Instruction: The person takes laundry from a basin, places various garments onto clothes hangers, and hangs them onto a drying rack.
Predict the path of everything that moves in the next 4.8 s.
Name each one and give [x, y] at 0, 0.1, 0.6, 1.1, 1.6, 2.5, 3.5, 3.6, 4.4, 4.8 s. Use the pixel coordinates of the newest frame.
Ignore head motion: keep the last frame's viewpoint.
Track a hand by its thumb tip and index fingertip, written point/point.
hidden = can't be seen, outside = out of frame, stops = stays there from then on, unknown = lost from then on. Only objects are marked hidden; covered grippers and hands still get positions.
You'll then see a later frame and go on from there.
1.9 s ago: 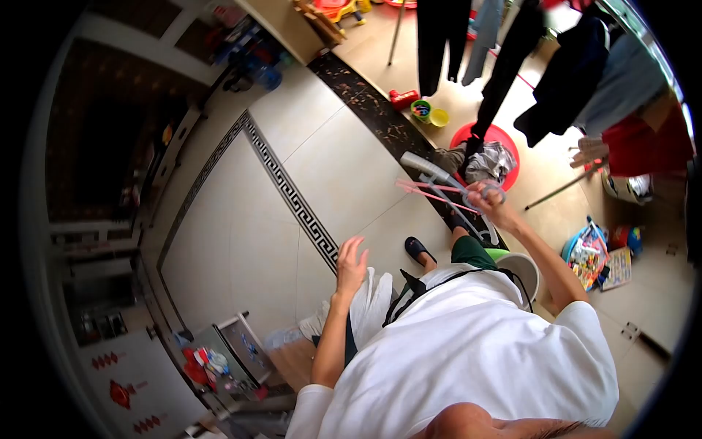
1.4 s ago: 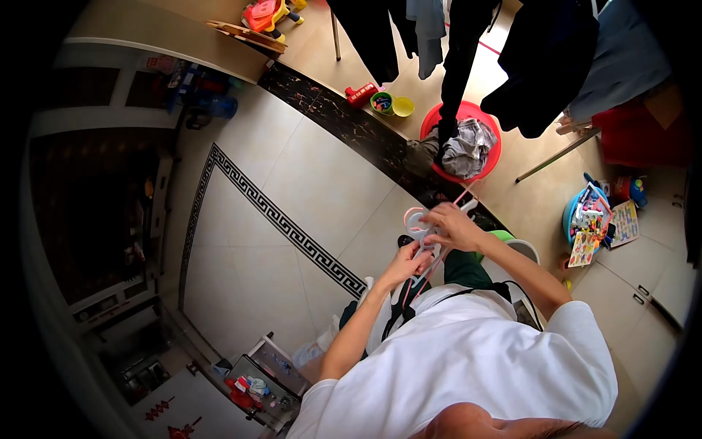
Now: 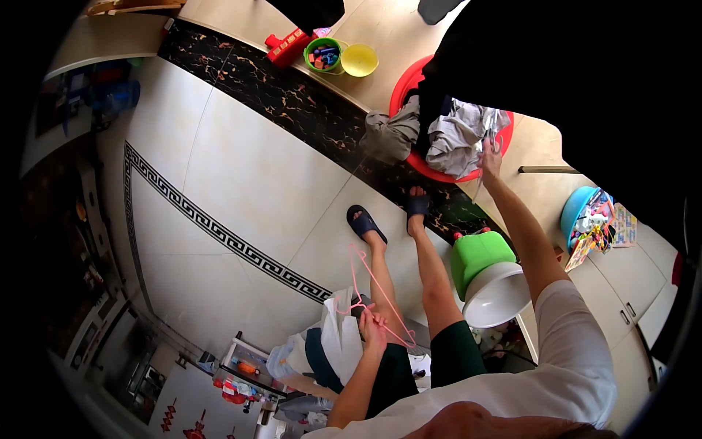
pink clothes hanger: [375, 302] [377, 298] [380, 286] [377, 298] [323, 353] hidden hidden hidden hidden hidden
light gray clothes hanger: [488, 134] [485, 130] [476, 157] [513, 269] outside hidden hidden hidden hidden hidden
gray drawstring pants: [458, 140] [458, 140] [454, 144] [487, 198] [466, 384] hidden hidden hidden hidden hidden
left hand: [364, 307]/[373, 305] [367, 306]/[376, 302] [372, 296]/[380, 293] [374, 301]/[381, 309] [369, 361]/[362, 342] unknown
right hand: [487, 138]/[482, 141] [483, 128]/[479, 131] [483, 152]/[475, 150] [531, 272]/[516, 267] outside unknown

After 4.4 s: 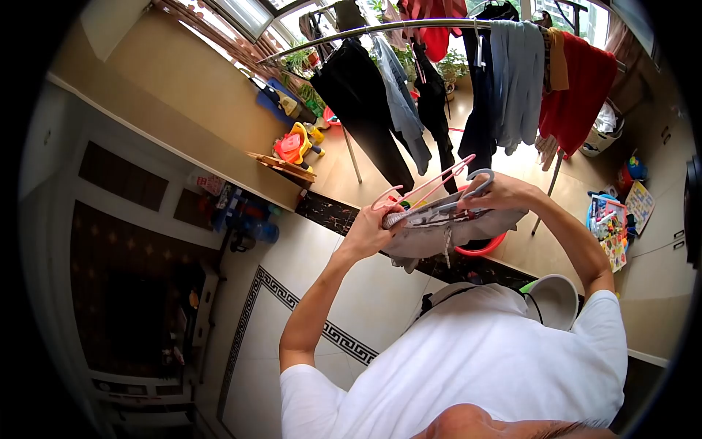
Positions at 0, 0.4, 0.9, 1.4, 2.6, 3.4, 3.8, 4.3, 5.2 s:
pink clothes hanger: [404, 198] [392, 209] [379, 216] [369, 214] [387, 204] [370, 206] [367, 207] [362, 223] [368, 219]
light gray clothes hanger: [448, 203] [438, 209] [443, 204] [432, 201] [442, 193] [442, 179] [436, 188] [429, 203] [425, 202]
gray drawstring pants: [450, 228] [453, 236] [453, 234] [431, 231] [436, 228] [439, 219] [436, 223] [439, 228] [439, 229]
left hand: [404, 222]/[402, 213] [408, 215]/[407, 215] [401, 228]/[398, 216] [382, 224]/[380, 211] [377, 224]/[379, 212] [373, 222]/[373, 207] [377, 223]/[378, 203] [383, 228]/[388, 211] [387, 225]/[388, 218]
right hand: [463, 209]/[462, 206] [447, 211]/[454, 212] [479, 201]/[465, 172] [484, 196]/[477, 182] [487, 190]/[492, 187] [489, 172]/[492, 169] [486, 177]/[490, 174] [476, 190]/[480, 185] [473, 187]/[467, 180]

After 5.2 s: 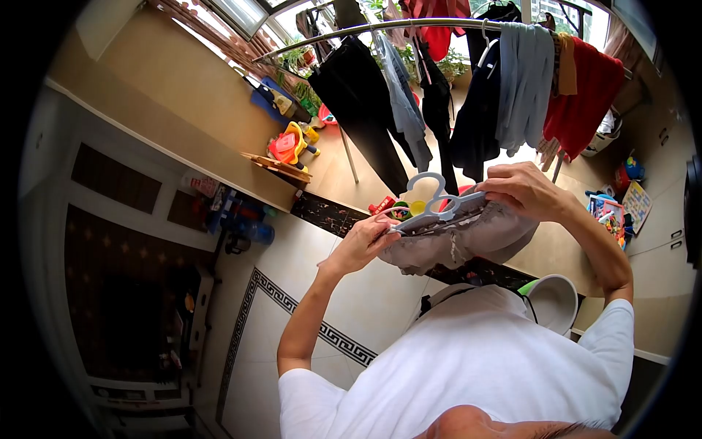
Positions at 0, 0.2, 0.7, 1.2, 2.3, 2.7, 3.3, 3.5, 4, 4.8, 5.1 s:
pink clothes hanger: [378, 228] [367, 237] [365, 240] [383, 220] [324, 331] [313, 316] [309, 290] [313, 296] [353, 271] [489, 263] [470, 238]
light gray clothes hanger: [440, 212] [441, 217] [440, 221] [451, 216] [295, 119] [279, 83] [291, 67] [288, 62] [289, 67] hidden hidden
gray drawstring pants: [454, 239] [453, 241] [451, 245] [451, 245] [313, 187] [284, 144] [293, 105] [292, 105] [336, 133] stops
left hand: [399, 235]/[399, 228] [401, 241]/[396, 234] [408, 241]/[399, 235] [379, 242]/[378, 230] [315, 319]/[318, 324] [310, 314]/[311, 319] [311, 290]/[312, 295] [311, 291]/[313, 294] [357, 276]/[359, 271] [456, 333]/[452, 329] [464, 322]/[454, 318]
right hand: [490, 196]/[484, 190] [488, 198]/[483, 194] [485, 207]/[481, 203] [497, 203]/[492, 198] [312, 122]/[323, 129] [280, 90]/[288, 90] [291, 78]/[299, 76] [289, 84]/[299, 67] [358, 281]/[349, 255] [480, 255]/[477, 255] [469, 247]/[464, 243]

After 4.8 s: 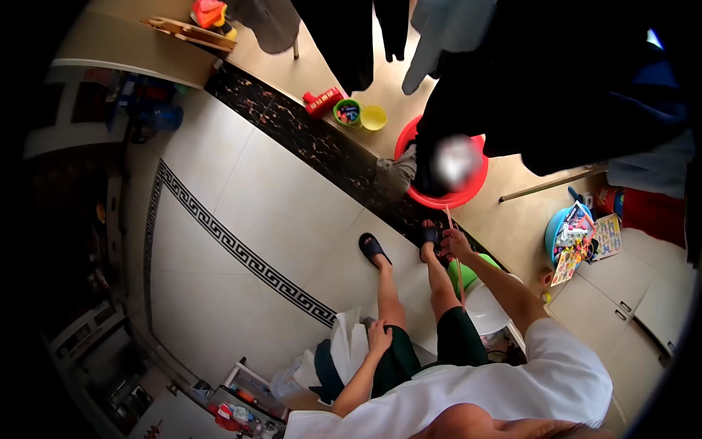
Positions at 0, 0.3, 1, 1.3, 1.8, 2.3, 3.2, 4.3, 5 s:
pink clothes hanger: [455, 252] [437, 194] [416, 221] [434, 282] [443, 356] [538, 370] [488, 437] [524, 416] outside
small khaki garment: [396, 172] [396, 172] [392, 187] [397, 274] [374, 293] [399, 330] [337, 332] [360, 303] [364, 335]
left hand: [390, 328]/[386, 318] [400, 307]/[389, 297] [397, 310]/[387, 301] [367, 280]/[374, 276] [388, 340]/[398, 319] [292, 411]/[305, 387] [329, 402]/[324, 385] [252, 430]/outside outside
right hand: [448, 237]/[442, 232] [432, 205]/[426, 197] [410, 214]/[402, 212] [457, 319]/[445, 318] [431, 383]/[432, 353] [547, 370]/[530, 364] [487, 438]/outside [503, 424]/[512, 422] outside

